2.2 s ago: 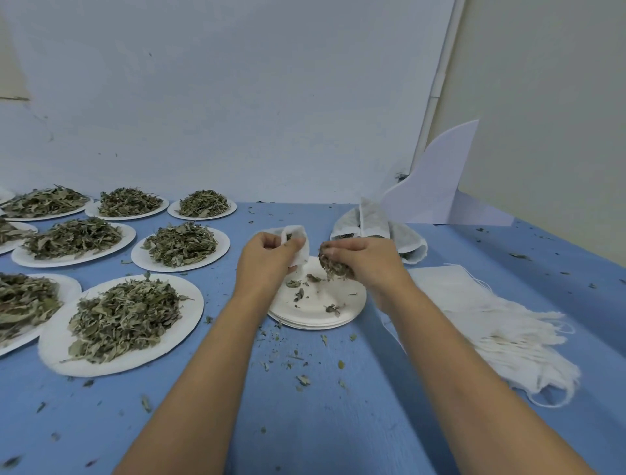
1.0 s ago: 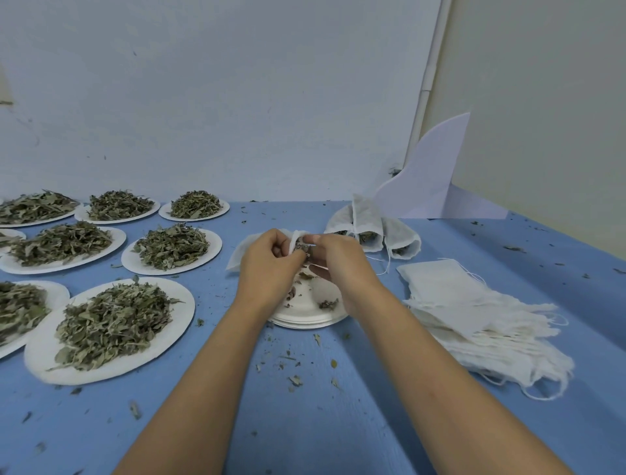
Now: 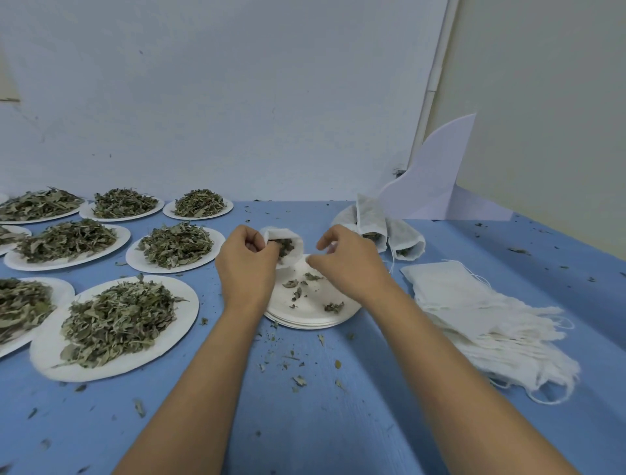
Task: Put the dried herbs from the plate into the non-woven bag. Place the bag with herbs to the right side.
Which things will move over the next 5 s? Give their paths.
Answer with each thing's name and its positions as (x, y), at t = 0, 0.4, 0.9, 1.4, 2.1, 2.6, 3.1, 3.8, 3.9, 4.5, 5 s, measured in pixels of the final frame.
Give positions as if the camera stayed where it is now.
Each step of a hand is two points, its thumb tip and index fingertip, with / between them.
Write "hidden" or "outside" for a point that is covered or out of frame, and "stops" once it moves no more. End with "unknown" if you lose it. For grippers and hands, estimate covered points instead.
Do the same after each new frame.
white non-woven drawstring bag: (282, 245) (278, 240) (277, 240) (281, 240) (266, 247) (282, 237) (285, 238) (302, 247) (303, 248) (309, 188) (329, 201)
clump of dried green herbs: (283, 247) (276, 242) (276, 242) (282, 244) hidden hidden (285, 239) (301, 244) (300, 250) (305, 204) hidden
left hand: (266, 244)/(263, 248) (264, 240)/(259, 245) (262, 242)/(259, 246) (280, 235)/(263, 247) (306, 263)/(298, 259) (302, 245)/(281, 250) (277, 247)/(270, 250) (304, 254)/(291, 250) (293, 255)/(285, 250) (295, 205)/(289, 203) (310, 235)/(322, 227)
right hand: (308, 256)/(315, 251) (329, 280)/(321, 282) (289, 285)/(282, 281) (310, 277)/(296, 280) (312, 252)/(307, 268) (326, 236)/(314, 239) (304, 241)/(304, 243) (308, 244)/(306, 238) (309, 248)/(312, 242) (329, 202)/(308, 186) (326, 223)/(326, 220)

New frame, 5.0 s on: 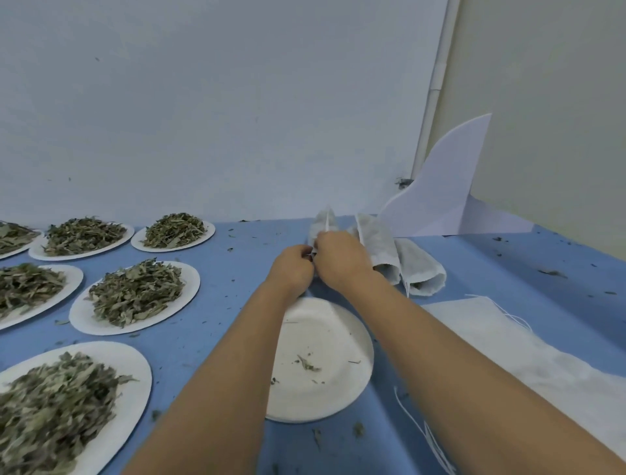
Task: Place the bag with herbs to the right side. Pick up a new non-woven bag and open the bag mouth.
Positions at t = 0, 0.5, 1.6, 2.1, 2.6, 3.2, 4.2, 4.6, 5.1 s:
white non-woven drawstring bag: (324, 225) (318, 246) (312, 255) stops
white non-woven drawstring bag: (484, 338) (484, 338) (365, 274) (265, 291) (289, 301) (296, 298) (304, 304) (283, 286) (295, 301)
left hand: (303, 268)/(317, 257) (286, 261)/(297, 239) (315, 288)/(326, 279) (243, 287)/(251, 304) (270, 271)/(198, 248) (266, 298)/(266, 292) (285, 302)/(270, 285) (271, 297)/(266, 299) (259, 309)/(264, 290)
right hand: (321, 253)/(322, 248) (336, 241)/(327, 249) (378, 238)/(361, 243) (313, 302)/(310, 283) (315, 294)/(302, 291) (332, 290)/(323, 284) (309, 308)/(319, 309) (296, 309)/(322, 255) (322, 304)/(314, 271)

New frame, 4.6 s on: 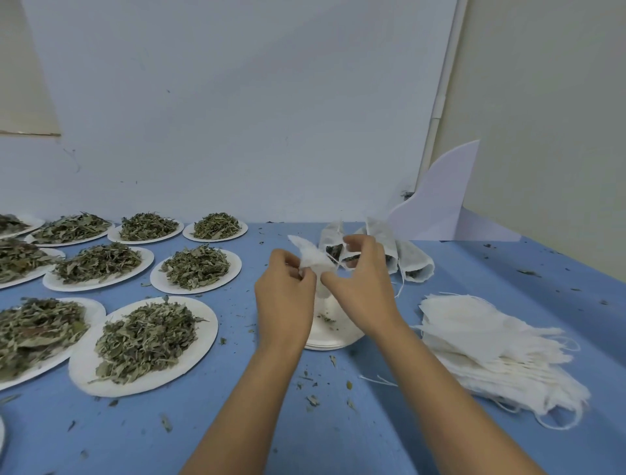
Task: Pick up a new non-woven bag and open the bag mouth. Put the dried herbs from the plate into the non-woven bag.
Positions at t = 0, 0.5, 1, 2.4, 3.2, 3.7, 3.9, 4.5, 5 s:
white non-woven drawstring bag: (313, 257) (320, 269) (234, 239) (224, 221) (265, 259) (265, 266) (260, 259) (277, 247) (290, 255)
white paper plate of dried herbs: (144, 346) (144, 346) (144, 346) (255, 298) (330, 307) (317, 308) stops
clump of dried green herbs: hidden hidden hidden hidden hidden hidden hidden (327, 282) (337, 260)
left hand: (304, 265)/(302, 264) (295, 272)/(298, 261) (198, 240)/(207, 232) (190, 216)/(199, 212) (245, 268)/(246, 267) (228, 264)/(232, 259) (225, 255)/(228, 251) (261, 251)/(257, 249) (277, 255)/(276, 256)
right hand: (321, 274)/(340, 240) (338, 274)/(333, 252) (255, 300)/(259, 314) (317, 292)/(319, 287) (378, 277)/(381, 289) (324, 262)/(337, 244) (291, 300)/(302, 263) (335, 267)/(335, 255) (343, 251)/(347, 240)

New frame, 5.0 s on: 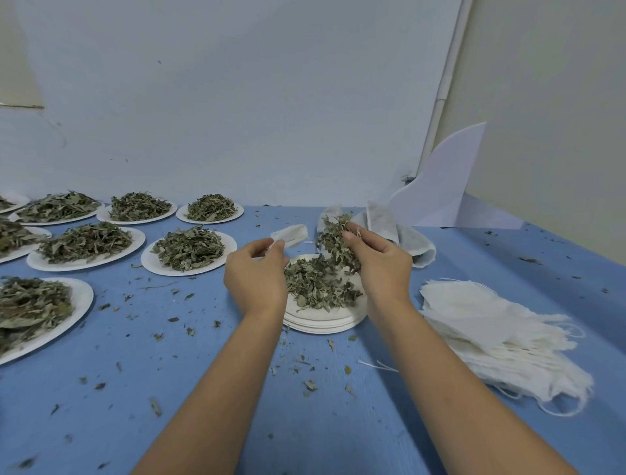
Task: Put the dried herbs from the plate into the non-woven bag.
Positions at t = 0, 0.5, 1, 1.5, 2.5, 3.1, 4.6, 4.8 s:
white non-woven drawstring bag: (288, 236) (294, 239) (279, 238) (296, 240) (298, 251) (307, 246) (287, 231) (295, 228)
clump of dried green herbs: (336, 243) (308, 256) (317, 254) (315, 262) (333, 257) (327, 251) (310, 251) (315, 253)
left hand: (274, 236)/(273, 237) (285, 230)/(288, 236) (303, 248)/(310, 247) (318, 240)/(299, 241) (326, 259)/(327, 241) (335, 258)/(317, 233) (320, 250)/(314, 234) (324, 256)/(319, 239)
right hand: (343, 233)/(348, 222) (315, 252)/(315, 239) (323, 259)/(317, 251) (322, 264)/(310, 256) (328, 249)/(325, 233) (333, 243)/(314, 228) (336, 238)/(327, 229) (335, 243)/(327, 232)

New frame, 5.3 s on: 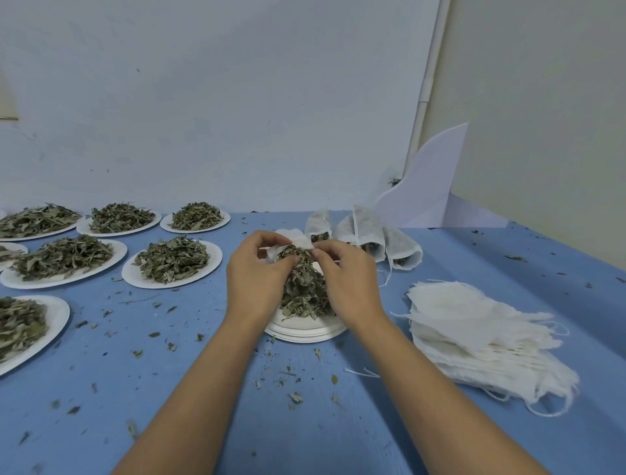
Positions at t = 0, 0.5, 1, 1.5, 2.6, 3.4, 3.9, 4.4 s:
white non-woven drawstring bag: (291, 241) (299, 246) (306, 247) (296, 249) (296, 252) (299, 248) (299, 238) (305, 237)
clump of dried green herbs: (298, 261) (305, 261) (310, 260) hidden (300, 260) (306, 257) (307, 252) (308, 248)
left hand: (299, 251)/(290, 241) (298, 250)/(296, 241) (312, 264)/(307, 247) (279, 259)/(281, 248) (297, 256)/(288, 252) (298, 248)/(292, 242) (284, 245)/(272, 236) (292, 241)/(287, 228)
right hand: (315, 247)/(308, 245) (319, 246)/(311, 246) (326, 245)/(319, 244) (303, 260)/(301, 263) (313, 246)/(307, 248) (318, 243)/(312, 244) (309, 246)/(306, 255) (328, 237)/(320, 231)

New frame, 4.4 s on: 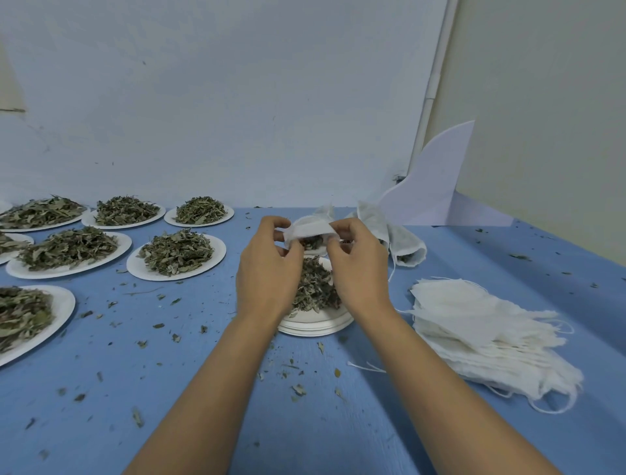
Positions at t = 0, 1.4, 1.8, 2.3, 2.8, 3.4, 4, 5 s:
white non-woven drawstring bag: (309, 231) (263, 230) (269, 233) (280, 242) (262, 238) (265, 239) (260, 245) (295, 241)
clump of dried green herbs: (312, 242) (265, 232) (270, 235) hidden hidden hidden hidden hidden
clump of dried green herbs: hidden (300, 280) (299, 278) (309, 241) (310, 261) (311, 265) (309, 258) (304, 253)
left hand: (297, 234)/(292, 221) (250, 227)/(246, 227) (252, 228)/(252, 227) (273, 231)/(268, 231) (298, 241)/(305, 241) (316, 266)/(307, 250) (305, 255)/(296, 248) (287, 244)/(283, 235)
right hand: (333, 232)/(325, 226) (280, 270)/(299, 248) (310, 273)/(310, 277) (311, 230)/(314, 224) (313, 250)/(308, 243) (313, 255)/(300, 246) (323, 244)/(309, 240) (322, 246)/(315, 247)

